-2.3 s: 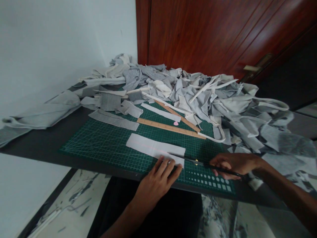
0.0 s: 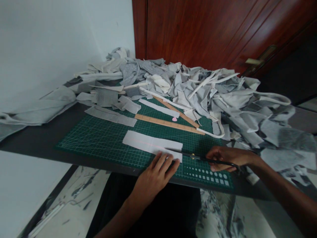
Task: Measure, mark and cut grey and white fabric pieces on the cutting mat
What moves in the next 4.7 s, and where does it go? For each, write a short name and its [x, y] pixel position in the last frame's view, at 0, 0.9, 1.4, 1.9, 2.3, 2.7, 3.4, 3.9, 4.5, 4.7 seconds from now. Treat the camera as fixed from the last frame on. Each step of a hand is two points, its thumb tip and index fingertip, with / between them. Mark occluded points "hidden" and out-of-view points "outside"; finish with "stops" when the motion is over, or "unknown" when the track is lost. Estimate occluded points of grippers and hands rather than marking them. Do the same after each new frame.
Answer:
black scissors: [198, 157] [197, 157] [193, 156] [188, 154] [188, 155] [188, 154] [187, 154] [180, 154] stops
white fabric piece: [152, 145] [151, 144] [152, 145] [152, 145] [151, 145] [151, 146] [149, 149] [146, 151] [144, 153] [144, 153]
left hand: [168, 172]/[178, 161] [168, 171]/[178, 161] [169, 172]/[178, 161] [169, 173]/[178, 162] [168, 172]/[178, 161] [168, 173]/[178, 162] [129, 152]/[126, 137] [129, 151]/[128, 137] stops
right hand: [211, 173]/[219, 167] [213, 173]/[217, 168] [207, 169]/[209, 167] [199, 171]/[206, 167] [200, 172]/[205, 166] [199, 172]/[206, 164] [202, 168]/[208, 162] [196, 169]/[200, 161] [192, 170]/[194, 165] [193, 170]/[194, 165]

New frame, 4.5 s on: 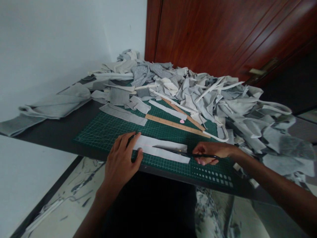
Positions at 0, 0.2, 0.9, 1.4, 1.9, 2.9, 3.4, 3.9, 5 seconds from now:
black scissors: [185, 154] [185, 155] [184, 154] [176, 152] [174, 152] [173, 152] [168, 151] [163, 148] [168, 149]
left hand: [140, 147]/[141, 133] [139, 148]/[141, 134] [140, 148]/[140, 134] [141, 148]/[140, 134] [140, 148]/[139, 134] [130, 147]/[135, 135] stops
right hand: [201, 169]/[201, 165] [201, 169]/[201, 165] [199, 167]/[203, 163] [188, 164]/[195, 159] [185, 165]/[193, 161] [185, 166]/[191, 161] [179, 162]/[186, 159] [171, 161]/[180, 156] [179, 163]/[184, 156]

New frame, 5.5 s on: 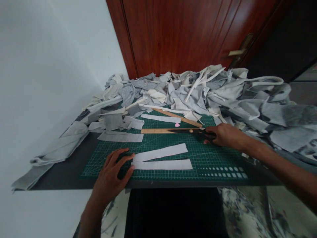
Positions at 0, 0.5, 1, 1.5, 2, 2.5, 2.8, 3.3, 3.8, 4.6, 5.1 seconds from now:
black scissors: [195, 132] [202, 135] stops
white fabric piece: [161, 165] [162, 164] [162, 165] [160, 168] [158, 164] [156, 154] [157, 155] [158, 159] [124, 161] [106, 159] [106, 159]
white fabric strip: [160, 153] [160, 152] [161, 152] [159, 153] [159, 153] [155, 154] [156, 156] [157, 160] [124, 163] [106, 161] [106, 161]
left hand: [132, 166]/[134, 156] [132, 166]/[133, 156] [132, 167]/[133, 156] [132, 171]/[133, 169] [132, 169]/[132, 171] [135, 159]/[138, 156] [139, 163]/[140, 156] [138, 166]/[141, 160] [96, 160]/[106, 156] [123, 133]/[131, 128] [148, 117]/[149, 116]
right hand: [206, 141]/[209, 139] [217, 142]/[209, 139] [220, 141]/[210, 137] [180, 170]/[179, 164] [181, 157]/[179, 157] [175, 147]/[173, 145] [174, 155]/[173, 147] [176, 160]/[174, 150] [177, 164]/[176, 150] [181, 158]/[179, 148] [184, 158]/[181, 149]

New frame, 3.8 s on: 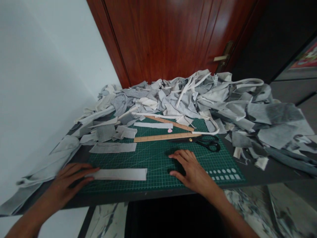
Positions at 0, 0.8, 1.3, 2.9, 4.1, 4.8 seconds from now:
white fabric piece: [117, 174] [96, 175] [96, 175] [91, 178] [88, 178] [103, 124]
white fabric strip: [117, 175] [96, 176] [96, 176] [88, 181] [85, 182] [102, 125]
white fabric strip: [154, 125] [154, 125] [155, 124] [84, 175] [82, 177] [101, 121]
left hand: [88, 176]/[98, 170] [114, 144]/[123, 139] [141, 125]/[142, 124] [61, 175]/[72, 170] unknown
right hand: [171, 172]/[169, 157] [175, 165]/[171, 155] [177, 165]/[173, 156] [114, 173]/[111, 166] [112, 175]/[108, 167] [125, 102]/[127, 96]

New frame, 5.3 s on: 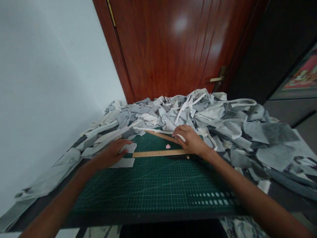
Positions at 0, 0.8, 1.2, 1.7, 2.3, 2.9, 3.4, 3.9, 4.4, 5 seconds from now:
wooden ruler: [163, 153] [164, 152] [158, 146] [151, 138] [153, 141] stops
wooden ruler: [165, 137] [165, 137] [164, 134] [159, 131] [163, 137] stops
pink tailor's chalk: [168, 147] [168, 147] [166, 141] [161, 134] stops
large light grey fabric piece: hidden hidden hidden [212, 129] [218, 133] [201, 229] [134, 180] [129, 153] [138, 176] [141, 178]
left hand: [128, 149]/[131, 143] [163, 153]/[165, 153] [156, 147]/[158, 147] [144, 140]/[146, 139] [153, 142]/[159, 136] [221, 159]/[215, 138] [123, 129]/[129, 132] [110, 153]/[115, 151] [114, 192]/[121, 193] [141, 189]/[144, 171]
right hand: [177, 136]/[172, 137] [197, 134]/[196, 131] [195, 133]/[192, 129] [198, 126]/[195, 125] [227, 103]/[225, 102] [242, 105]/[220, 95] [189, 81]/[180, 80] [168, 142]/[163, 145] [170, 183]/[166, 184] [179, 180]/[172, 171]

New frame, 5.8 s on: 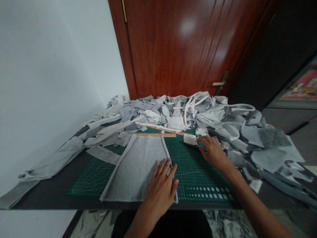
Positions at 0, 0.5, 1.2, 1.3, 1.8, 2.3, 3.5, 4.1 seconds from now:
wooden ruler: [156, 135] [153, 136] [164, 129] [172, 125] [148, 157] [162, 155] [160, 149] [148, 171]
large light grey fabric piece: [143, 167] [143, 167] [143, 167] [144, 169] [142, 168] [148, 173] [153, 167] [153, 167]
left hand: [177, 180]/[178, 165] [184, 193]/[196, 184] [141, 175]/[149, 167] [148, 175]/[156, 166] [129, 168]/[136, 162] [138, 175]/[143, 167] [107, 158]/[117, 149] [158, 161]/[157, 166]
right hand: [200, 145]/[196, 142] [167, 139]/[164, 135] [181, 138]/[179, 134] [188, 141]/[183, 135] [163, 199]/[154, 174] [187, 182]/[174, 165] [189, 166]/[179, 162] [177, 147]/[170, 141]

